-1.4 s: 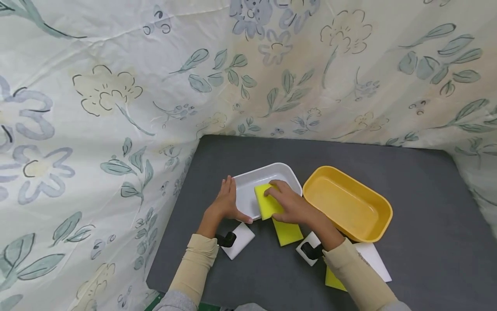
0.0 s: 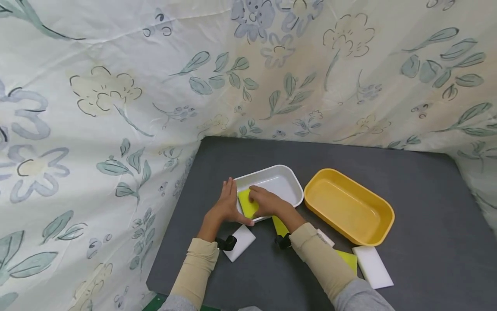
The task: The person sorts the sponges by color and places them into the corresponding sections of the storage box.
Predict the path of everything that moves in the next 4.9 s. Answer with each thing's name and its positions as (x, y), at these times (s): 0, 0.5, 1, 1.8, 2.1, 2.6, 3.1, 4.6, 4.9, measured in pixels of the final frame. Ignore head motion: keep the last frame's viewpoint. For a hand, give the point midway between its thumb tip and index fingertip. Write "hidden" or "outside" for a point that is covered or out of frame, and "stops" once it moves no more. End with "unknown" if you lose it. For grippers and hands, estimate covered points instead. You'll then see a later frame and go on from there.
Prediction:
yellow sponge: (280, 226) (280, 226) (280, 226) (280, 226) (280, 226) (280, 226) (287, 232) (283, 240) (282, 227)
right hand: (252, 211) (246, 210) (246, 207) (255, 203) (275, 216) (286, 235) (285, 238) (280, 240) (278, 228)

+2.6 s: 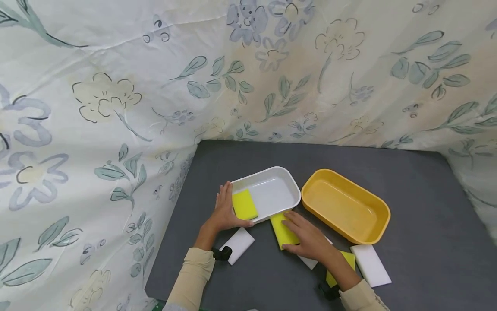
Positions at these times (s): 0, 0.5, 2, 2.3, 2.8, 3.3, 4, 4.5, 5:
yellow sponge: (284, 231) (285, 231) (281, 238) (280, 226) (270, 206) (267, 204) (264, 200) (261, 199) (259, 198)
right hand: (284, 234) (284, 238) (278, 240) (277, 228) (272, 212) (270, 208) (270, 208) (265, 204) (265, 206)

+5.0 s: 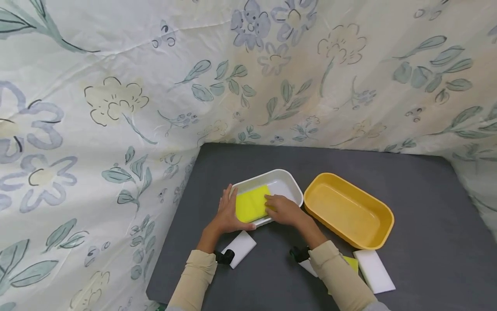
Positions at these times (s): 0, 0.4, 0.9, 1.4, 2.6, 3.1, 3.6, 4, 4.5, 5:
yellow sponge: (350, 267) (350, 267) (350, 267) (350, 267) (350, 267) (338, 281) (337, 291) (305, 264) (291, 233) (282, 218)
right hand: (267, 209) (269, 211) (282, 221) (297, 239) (329, 282) (342, 281) (346, 285) (332, 273) (306, 238) (294, 218)

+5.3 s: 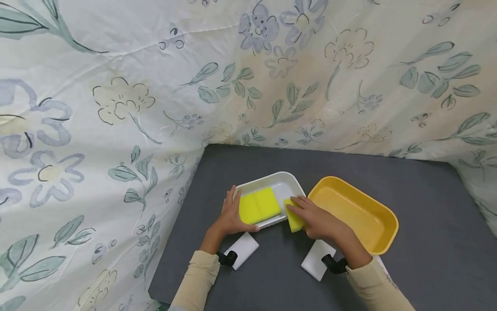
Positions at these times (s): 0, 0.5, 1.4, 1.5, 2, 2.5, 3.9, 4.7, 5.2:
yellow sponge: (295, 215) (290, 205) (286, 200) stops
right hand: (299, 215) (295, 208) (293, 209) (291, 211) (279, 213) (275, 206) (277, 209) (275, 213) (283, 214)

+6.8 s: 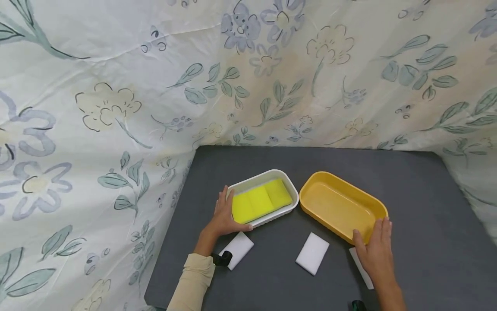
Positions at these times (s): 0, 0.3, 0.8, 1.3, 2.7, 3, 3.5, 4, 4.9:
white sponge: (238, 250) (238, 250) (238, 250) (245, 251) (303, 237) (305, 221) (305, 210) (308, 207) (311, 202)
left hand: (242, 208) (243, 209) (236, 231) (246, 252) (306, 243) (307, 228) (311, 218) (313, 214) (316, 209)
right hand: (371, 227) (371, 227) (366, 228) (365, 228) (365, 229) (363, 229) stops

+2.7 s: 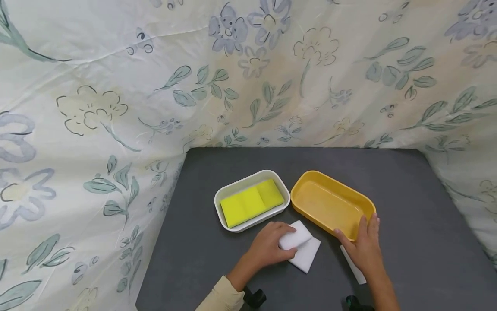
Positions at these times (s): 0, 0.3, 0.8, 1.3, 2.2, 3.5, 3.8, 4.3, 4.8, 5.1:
white sponge: (294, 236) (296, 220) (296, 209) (299, 205) (302, 200) (302, 190) (303, 190) (315, 201) (313, 199) (307, 195)
left hand: (298, 241) (298, 226) (302, 216) (304, 213) (307, 208) (304, 214) (305, 213) (308, 214) (314, 219) (307, 215)

